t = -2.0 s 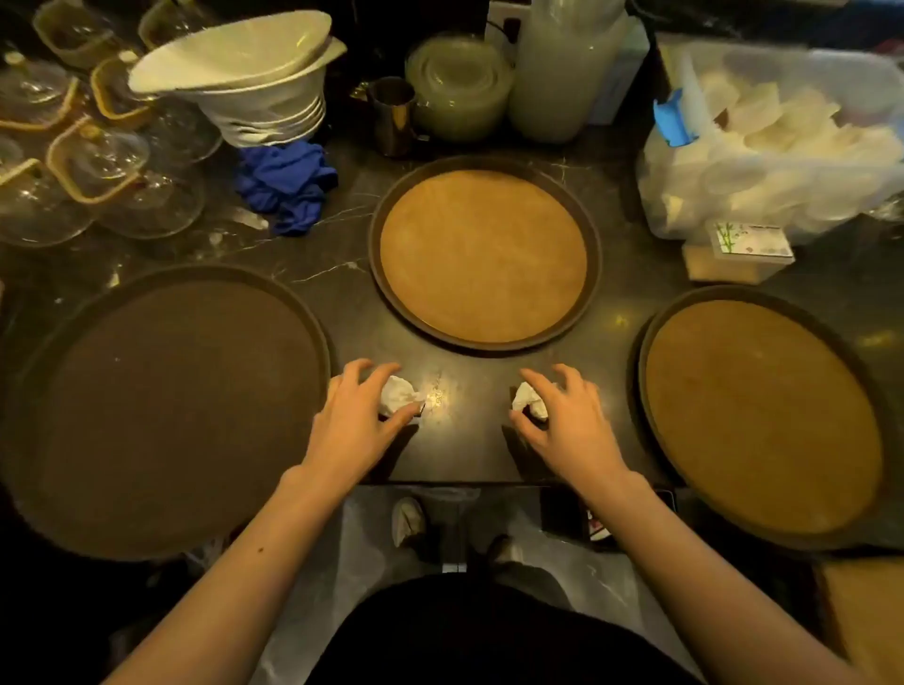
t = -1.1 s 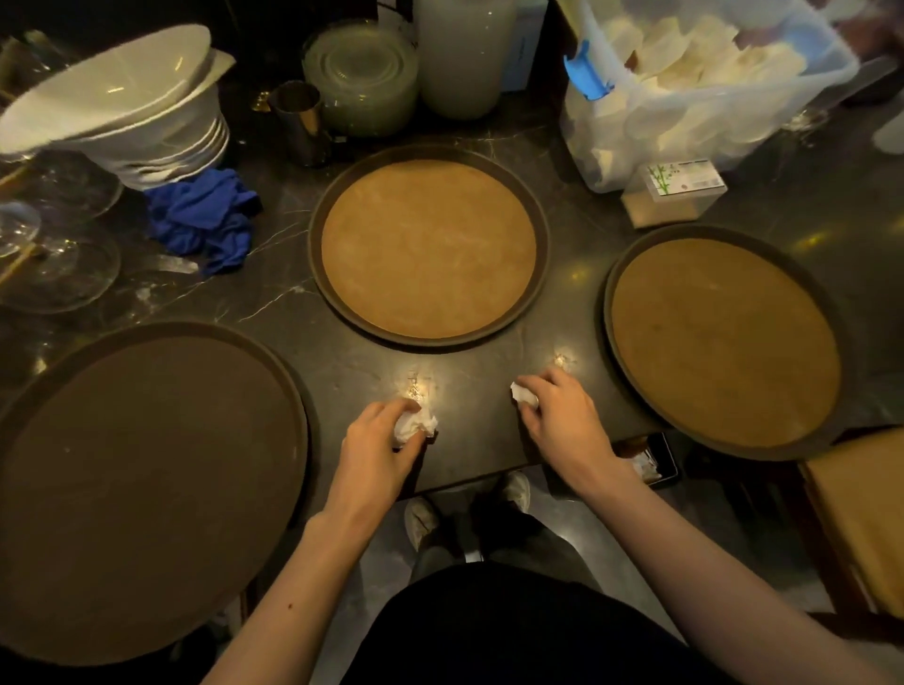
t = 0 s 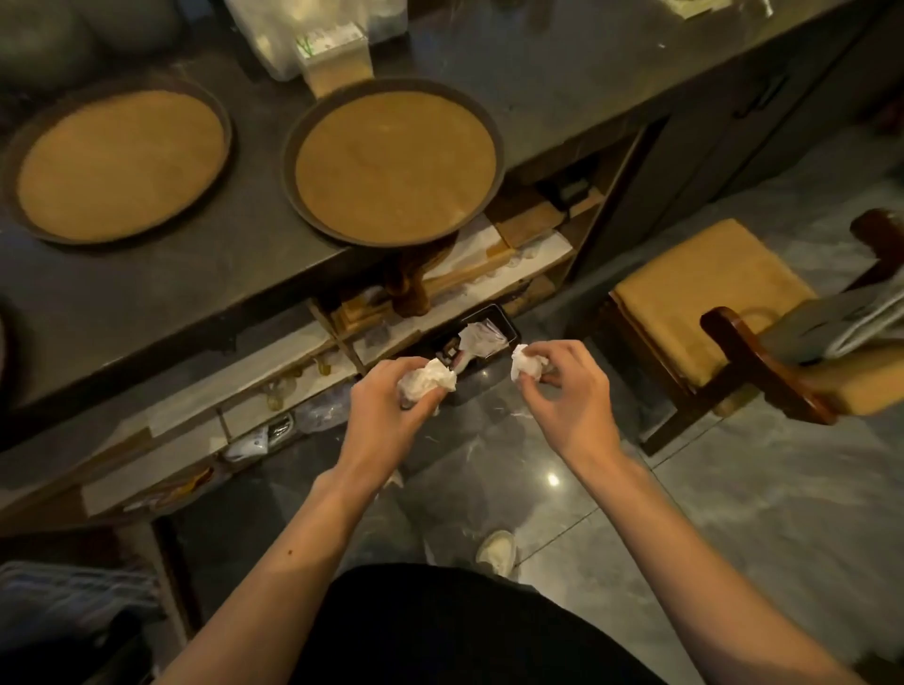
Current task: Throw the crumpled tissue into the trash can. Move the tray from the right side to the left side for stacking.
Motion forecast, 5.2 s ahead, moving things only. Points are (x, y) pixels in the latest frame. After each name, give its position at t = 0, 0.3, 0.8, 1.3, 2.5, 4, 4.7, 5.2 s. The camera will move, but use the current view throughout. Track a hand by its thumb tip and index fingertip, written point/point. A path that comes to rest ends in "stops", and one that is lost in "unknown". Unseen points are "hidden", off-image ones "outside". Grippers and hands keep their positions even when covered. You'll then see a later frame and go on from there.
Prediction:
crumpled white tissue: (428, 380) (444, 369) (465, 336) (486, 351) (476, 348) hidden hidden hidden
crumpled white tissue: (527, 363) (521, 350) (527, 325) (527, 328) (501, 336) hidden hidden hidden
left hand: (444, 390)/(432, 359) (458, 375)/(447, 351) (478, 336)/(465, 323) (494, 342)/(479, 350) (476, 345)/(467, 347) (412, 247)/(387, 224) (328, 167)/(290, 160) (332, 159)/(285, 166)
right hand: (519, 375)/(521, 351) (514, 360)/(515, 338) (522, 336)/(523, 317) (525, 333)/(522, 323) (502, 342)/(500, 329) (471, 242)/(469, 194) (452, 141)/(467, 89) (479, 109)/(493, 75)

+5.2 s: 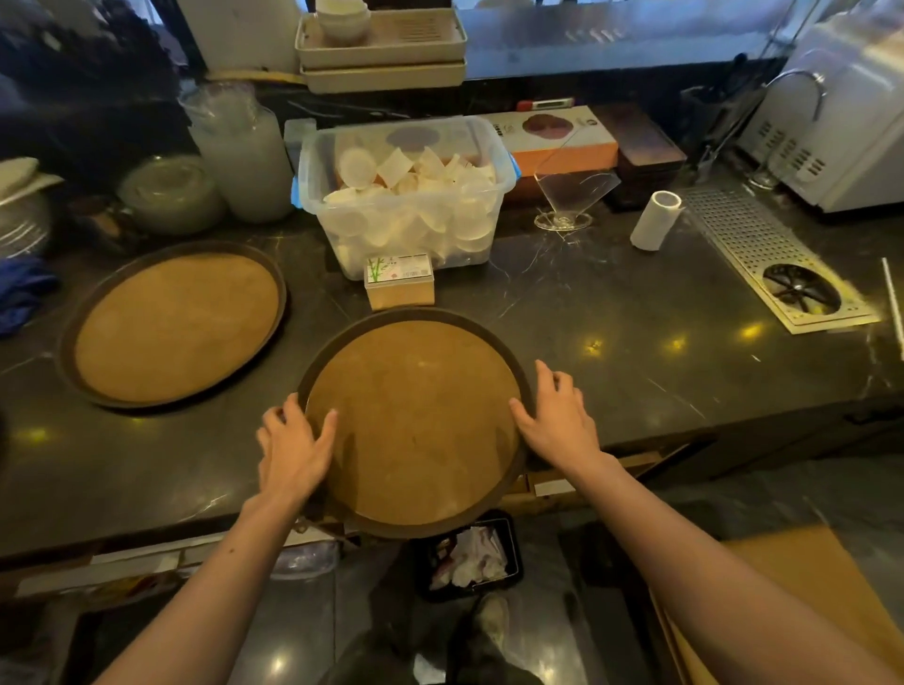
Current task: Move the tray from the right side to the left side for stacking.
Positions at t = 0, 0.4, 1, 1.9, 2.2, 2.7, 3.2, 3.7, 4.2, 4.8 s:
round tray with brown liner: (414, 422) (414, 422) (416, 426) (220, 497) outside outside outside outside outside outside
left hand: (336, 411)/(294, 395) (327, 406)/(287, 400) (296, 396)/(283, 395) outside outside outside outside outside outside outside
right hand: (512, 398)/(542, 361) (503, 391)/(535, 368) (519, 385)/(535, 377) (340, 389)/(342, 380) (136, 464)/(128, 459) outside outside outside outside outside

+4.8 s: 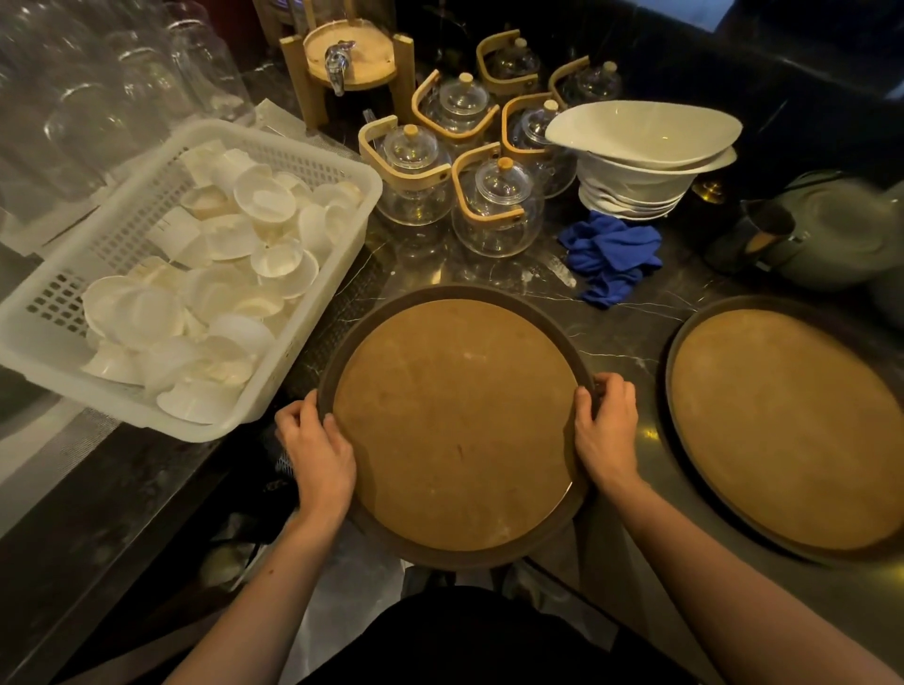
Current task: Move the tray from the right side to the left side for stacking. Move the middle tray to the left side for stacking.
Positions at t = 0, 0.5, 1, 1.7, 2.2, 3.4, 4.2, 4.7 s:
round tray with brown liner: (456, 425) (486, 425) (504, 425) (496, 419) (496, 419) (496, 419) (496, 419) hidden
round tray with tan liner: (794, 428) (794, 428) (794, 428) (794, 428) (794, 428) (791, 444) (721, 470) (548, 451)
left hand: (326, 415)/(310, 392) (368, 405)/(349, 373) (399, 393)/(376, 349) (641, 403)/(619, 354) (773, 415)/(732, 369) (701, 356)/(672, 349) (580, 411)/(572, 408) (410, 415)/(392, 393)
right hand: (582, 389)/(589, 383) (620, 405)/(632, 396) (643, 429)/(657, 418) (778, 452)/(803, 429) outside outside (879, 461)/(893, 460) (706, 441)/(705, 424)

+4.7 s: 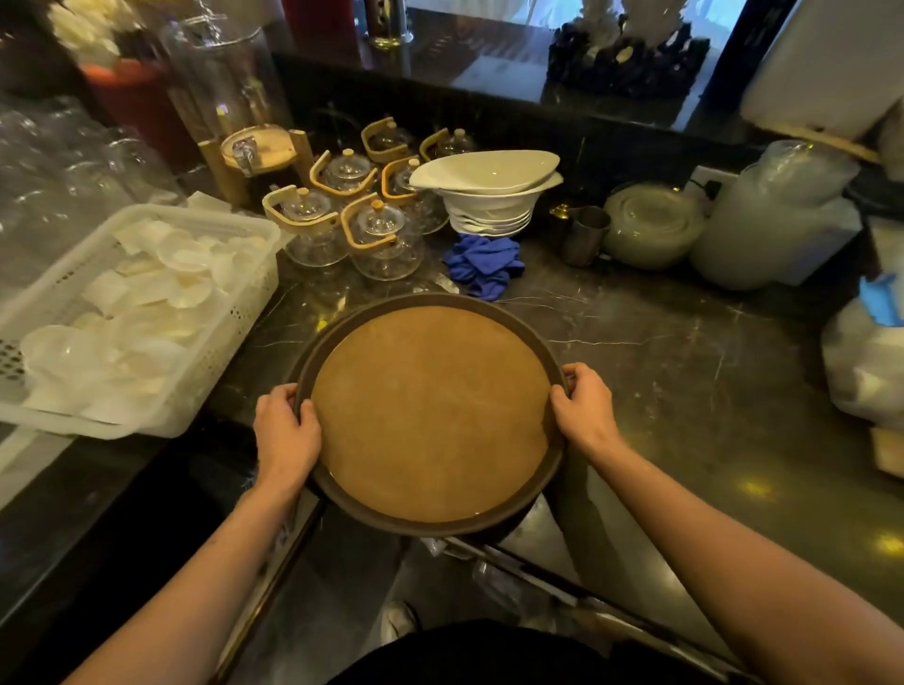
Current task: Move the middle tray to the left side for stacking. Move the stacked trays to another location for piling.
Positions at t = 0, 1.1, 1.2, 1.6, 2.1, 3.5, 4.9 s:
round tray with tan liner: (431, 414) (413, 424) (410, 424) (399, 420) (399, 413) (381, 445) hidden
left hand: (305, 397)/(291, 384) (296, 415)/(282, 400) (290, 413)/(279, 399) (282, 411)/(273, 397) (285, 405)/(275, 390) (234, 443)/(236, 444) unknown
right hand: (556, 383)/(557, 373) (535, 407)/(536, 385) (530, 405)/(530, 385) (521, 396)/(518, 379) (517, 390)/(517, 376) (508, 382)/(513, 393) unknown

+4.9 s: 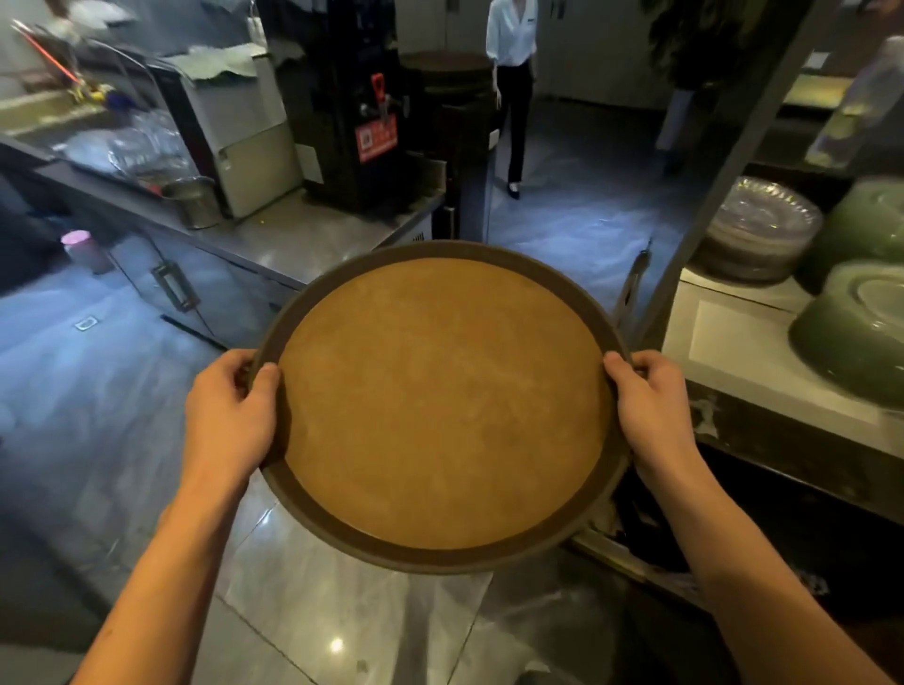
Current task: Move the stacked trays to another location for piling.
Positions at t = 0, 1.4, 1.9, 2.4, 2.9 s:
round tray with tan liner: (444, 404) (455, 88) (480, 60) (463, 60) (450, 59)
left hand: (269, 359)/(274, 352) (389, 75)/(391, 68) (433, 55)/(421, 39) (428, 57)/(411, 45) (420, 56)/(410, 48)
right hand: (611, 348)/(603, 365) (525, 69)/(522, 83) (526, 38)/(527, 53) (500, 44)/(503, 55) (485, 45)/(486, 52)

